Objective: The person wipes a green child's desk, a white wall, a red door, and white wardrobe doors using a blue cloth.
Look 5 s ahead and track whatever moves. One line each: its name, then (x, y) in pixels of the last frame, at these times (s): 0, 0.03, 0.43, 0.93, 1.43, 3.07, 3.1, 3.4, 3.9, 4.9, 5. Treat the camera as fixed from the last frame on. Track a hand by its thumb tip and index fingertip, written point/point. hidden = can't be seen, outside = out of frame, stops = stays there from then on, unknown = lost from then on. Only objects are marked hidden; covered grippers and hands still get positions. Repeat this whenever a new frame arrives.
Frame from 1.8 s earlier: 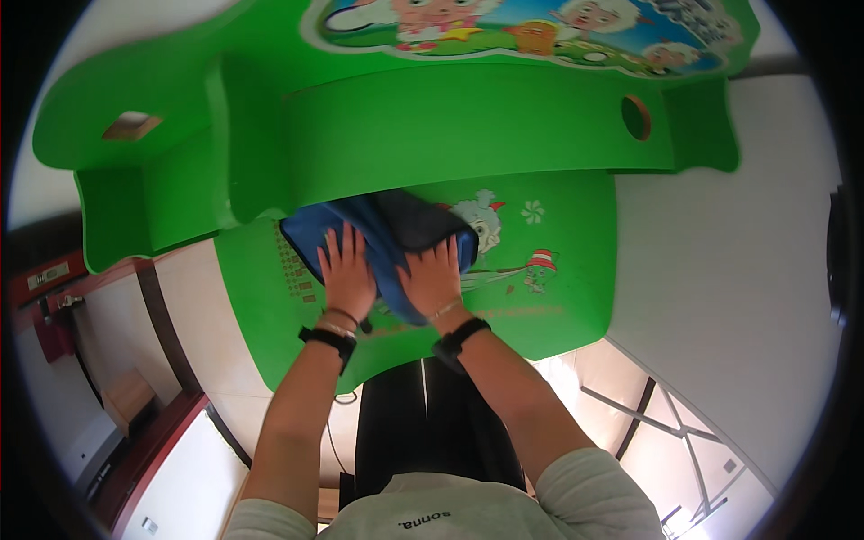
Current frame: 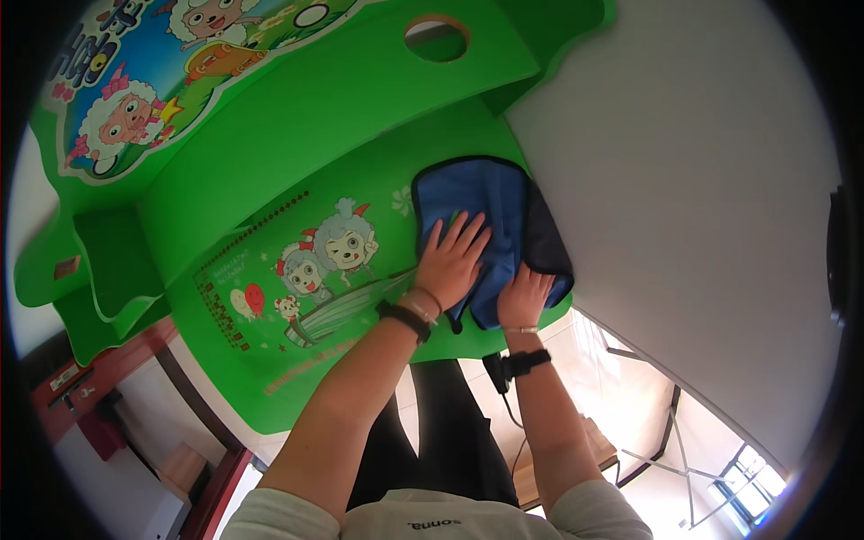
blue cleaning cloth: (491, 235) (489, 240) (468, 221) (400, 239) (330, 259) (290, 416) (283, 411) (269, 370) (262, 363) (276, 361) (269, 355)
left hand: (480, 260)/(489, 231) (477, 267)/(486, 237) (452, 259)/(458, 220) (370, 271)/(360, 233) (314, 287)/(290, 257) (261, 419)/(251, 407) (254, 413)/(245, 401) (267, 379)/(247, 361) (270, 380)/(246, 361) (295, 377)/(265, 362) (283, 368)/(254, 352)
right hand: (511, 274)/(528, 252) (507, 282)/(524, 260) (495, 241)/(509, 221) (438, 246)/(451, 223) (360, 257)/(364, 234) (305, 391)/(301, 375) (300, 382)/(295, 365) (286, 371)/(264, 354) (272, 352)/(251, 335) (286, 367)/(261, 350) (275, 355)/(253, 336)

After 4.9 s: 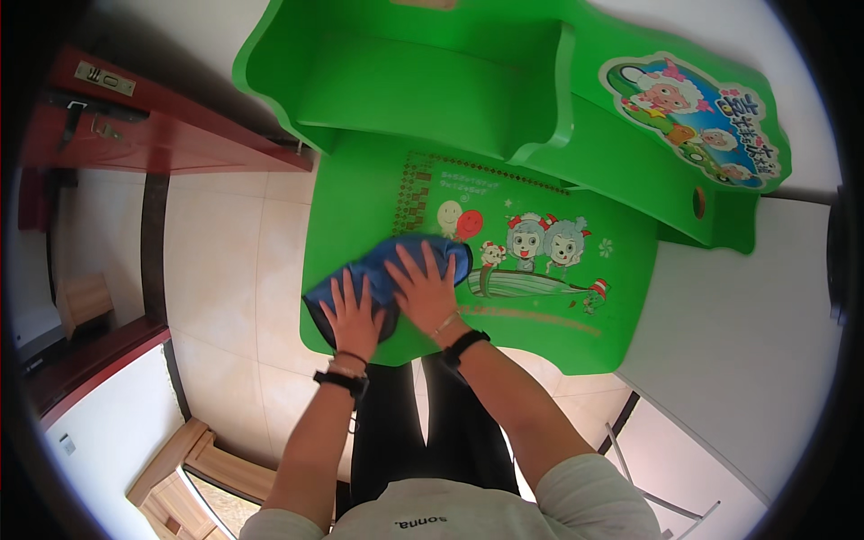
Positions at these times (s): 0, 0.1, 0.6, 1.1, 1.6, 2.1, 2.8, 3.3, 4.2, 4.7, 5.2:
blue cleaning cloth: (383, 283) (383, 273) (438, 285) (508, 300) (553, 276) (574, 137) (590, 182) (628, 194) (767, 418) (788, 403) (803, 390)
left hand: (381, 309)/(364, 277) (377, 293)/(363, 260) (415, 296)/(420, 264) (487, 299)/(506, 287) (530, 283)/(537, 269) (552, 158)/(547, 117) (566, 203)/(572, 167) (607, 208)/(619, 187) (750, 401)/(765, 398) (764, 394)/(786, 385) (776, 401)/(798, 363)
right hand: (394, 296)/(385, 264) (394, 278)/(391, 247) (449, 296)/(460, 267) (511, 319)/(531, 298) (564, 301)/(569, 280) (584, 160)/(592, 127) (604, 205)/(611, 179) (640, 211)/(647, 194) (754, 457)/(771, 445) (774, 441)/(790, 429) unknown

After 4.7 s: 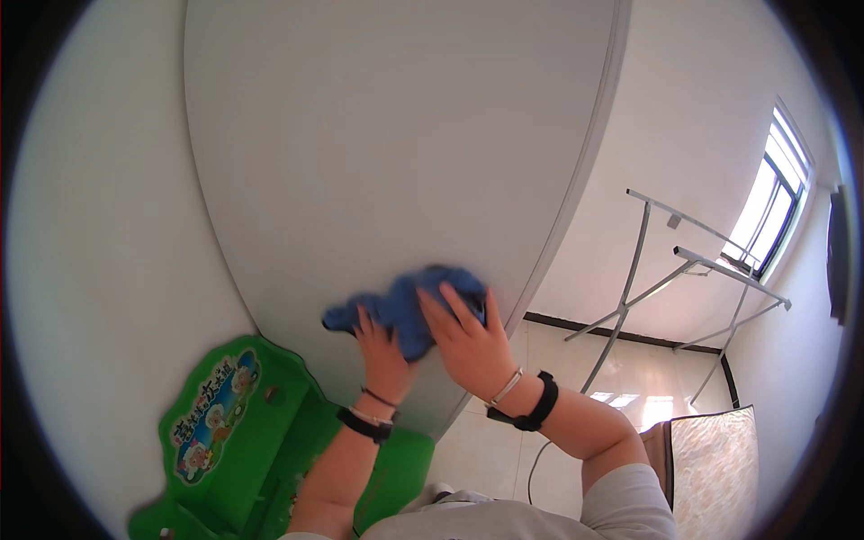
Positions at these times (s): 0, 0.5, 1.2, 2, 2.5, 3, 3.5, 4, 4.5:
blue cleaning cloth: (409, 308) (390, 289) (383, 299) (447, 226) (485, 281) (438, 311) (454, 349) (423, 367) (361, 340)
left hand: (410, 341)/(399, 309) (418, 318)/(372, 297) (404, 320)/(378, 284) (430, 259)/(447, 231) (476, 311)/(488, 305) (422, 335)/(433, 322) (461, 373)/(451, 347) (446, 382)/(418, 361) (409, 359)/(377, 345)
right hand: (444, 334)/(431, 303) (422, 307)/(398, 284) (425, 324)/(403, 297) (476, 272)/(484, 237) (489, 334)/(508, 299) (456, 357)/(462, 322) (467, 364)/(460, 343) (430, 380)/(418, 368) (360, 358)/(344, 343)

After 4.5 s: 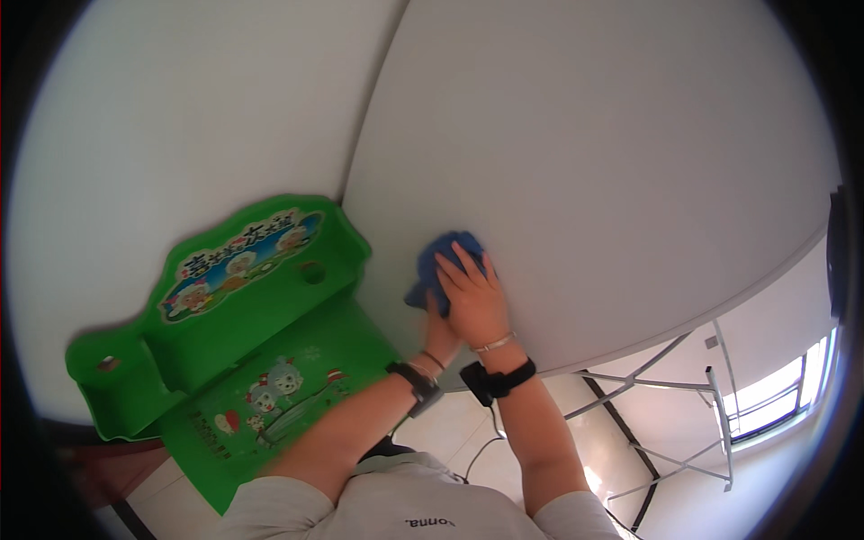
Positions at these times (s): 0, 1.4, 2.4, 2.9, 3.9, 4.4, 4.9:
blue cleaning cloth: (447, 270) (485, 343) (563, 311) (343, 396) (283, 491) (261, 502) (244, 482)
left hand: (469, 312)/(449, 281) (468, 359)/(472, 352) (544, 326)/(544, 320) (343, 411)/(344, 399) (278, 517)/(266, 498) (261, 520)/(254, 507) (244, 498)/(241, 490)
right hand: (449, 290)/(442, 267) (502, 371)/(496, 344) (574, 353)/(586, 331) (380, 405)/(367, 392) (302, 484)/(284, 477) (281, 506)/(263, 494) (258, 489)/(240, 473)

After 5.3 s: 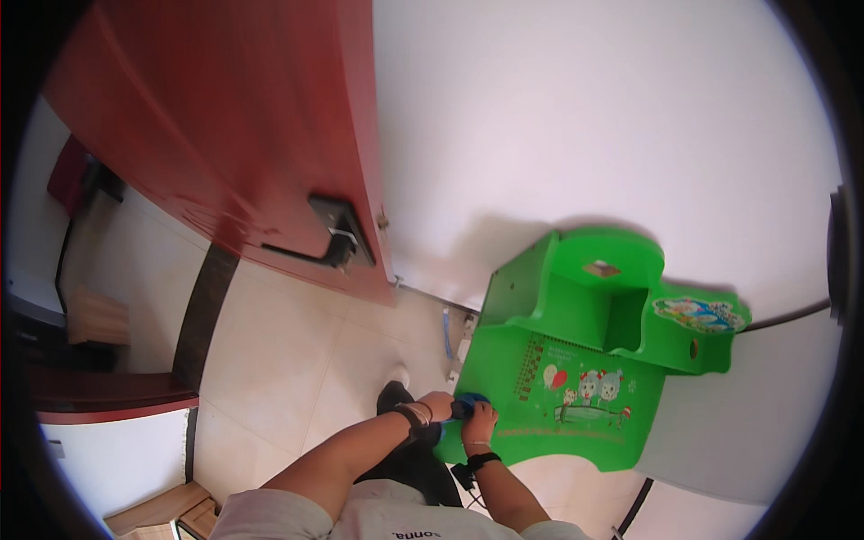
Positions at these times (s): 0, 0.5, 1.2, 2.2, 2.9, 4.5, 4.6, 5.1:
blue cleaning cloth: (462, 409) (312, 185) (238, 73) (132, 66) (128, 89) outside outside outside
left hand: (447, 407)/(446, 406) (200, 260)/(185, 210) (218, 123)/(209, 73) (127, 107)/(115, 82) (169, 113)/(161, 91) (217, 40)/outside outside unknown
right hand: (470, 413)/(472, 401) (397, 216)/(375, 154) (248, 105)/(235, 47) (128, 93)/(116, 71) (101, 116)/(96, 108) (290, 97)/(319, 38) (283, 31)/outside unknown

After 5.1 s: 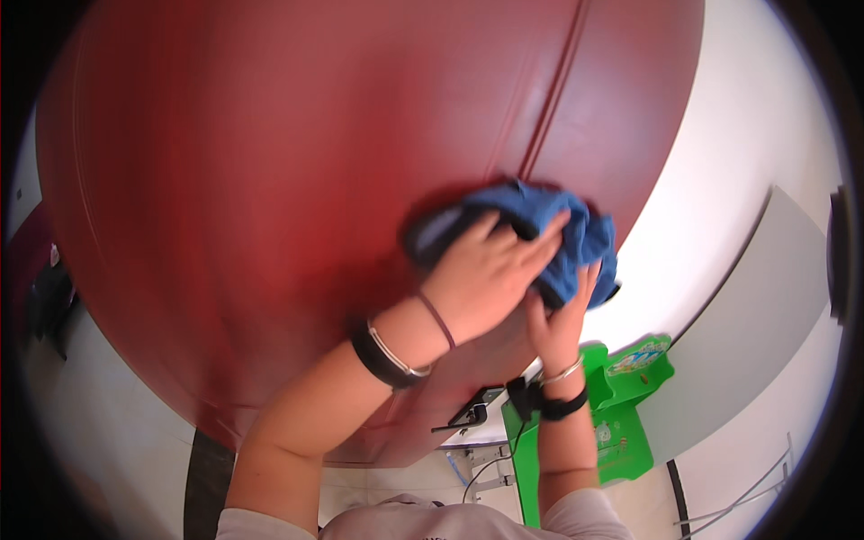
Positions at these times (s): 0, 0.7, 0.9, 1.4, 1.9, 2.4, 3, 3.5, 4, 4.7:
blue cleaning cloth: (524, 243) (568, 160) (590, 107) (452, 368) (481, 107) (355, 284) (275, 99) (296, 371) (171, 305) (367, 376)
left hand: (528, 270)/(549, 234) (553, 186)/(589, 162) (577, 136)/(614, 103) (438, 373)/(453, 356) (432, 136)/(466, 78) (329, 300)/(354, 261) (241, 144)/(260, 77) (277, 383)/(284, 365) (188, 327)/(167, 315) (353, 388)/(367, 370)
right hand: (532, 290)/(551, 245) (573, 227)/(597, 178) (595, 169)/(626, 118) (461, 392)/(465, 370) (468, 163)/(507, 101) (362, 333)/(373, 290) (301, 164)/(314, 89) (334, 387)/(309, 365) (175, 325)/(157, 305) (379, 393)/(387, 367)

